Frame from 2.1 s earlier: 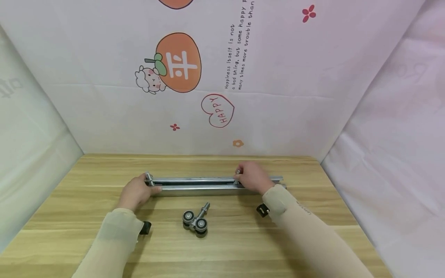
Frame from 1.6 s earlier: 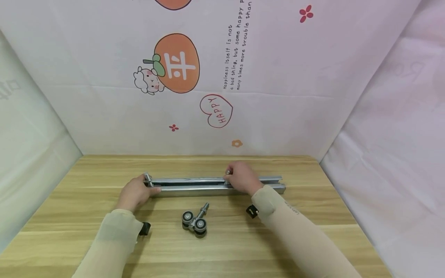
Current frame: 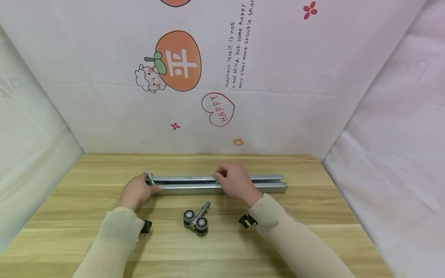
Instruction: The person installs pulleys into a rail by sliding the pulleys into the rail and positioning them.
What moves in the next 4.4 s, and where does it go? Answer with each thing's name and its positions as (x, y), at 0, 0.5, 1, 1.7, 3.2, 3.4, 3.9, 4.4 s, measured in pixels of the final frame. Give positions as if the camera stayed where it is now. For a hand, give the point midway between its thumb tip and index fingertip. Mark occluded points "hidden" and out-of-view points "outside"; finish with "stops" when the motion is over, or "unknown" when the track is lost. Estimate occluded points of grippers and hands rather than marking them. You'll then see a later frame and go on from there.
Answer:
right hand: (218, 176) (217, 198) (214, 203) (209, 203) (207, 196) (206, 195) (205, 196) (203, 206)

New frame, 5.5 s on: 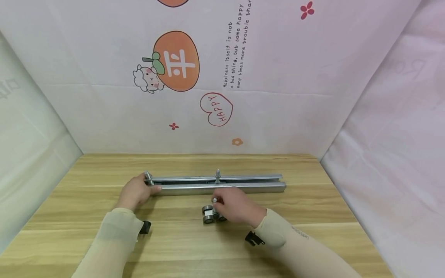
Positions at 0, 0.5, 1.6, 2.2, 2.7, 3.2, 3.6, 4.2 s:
metal four-wheel pulley with bolt: (214, 212) (236, 209) (263, 206) (281, 205) (297, 201) (310, 195) (316, 191) (311, 184)
right hand: (217, 204) (241, 200) (269, 197) (287, 196) (305, 192) (319, 185) (325, 180) (320, 173)

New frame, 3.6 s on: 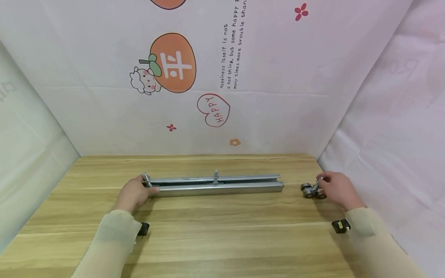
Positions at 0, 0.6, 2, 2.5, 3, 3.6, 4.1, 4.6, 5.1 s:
metal four-wheel pulley with bolt: (314, 190) (308, 183) (289, 182) (289, 182) (287, 182) (281, 180) (279, 180) (274, 179) (267, 179)
right hand: (322, 179) (317, 172) (294, 172) (294, 172) (292, 172) (286, 172) (284, 173) (279, 172) (272, 173)

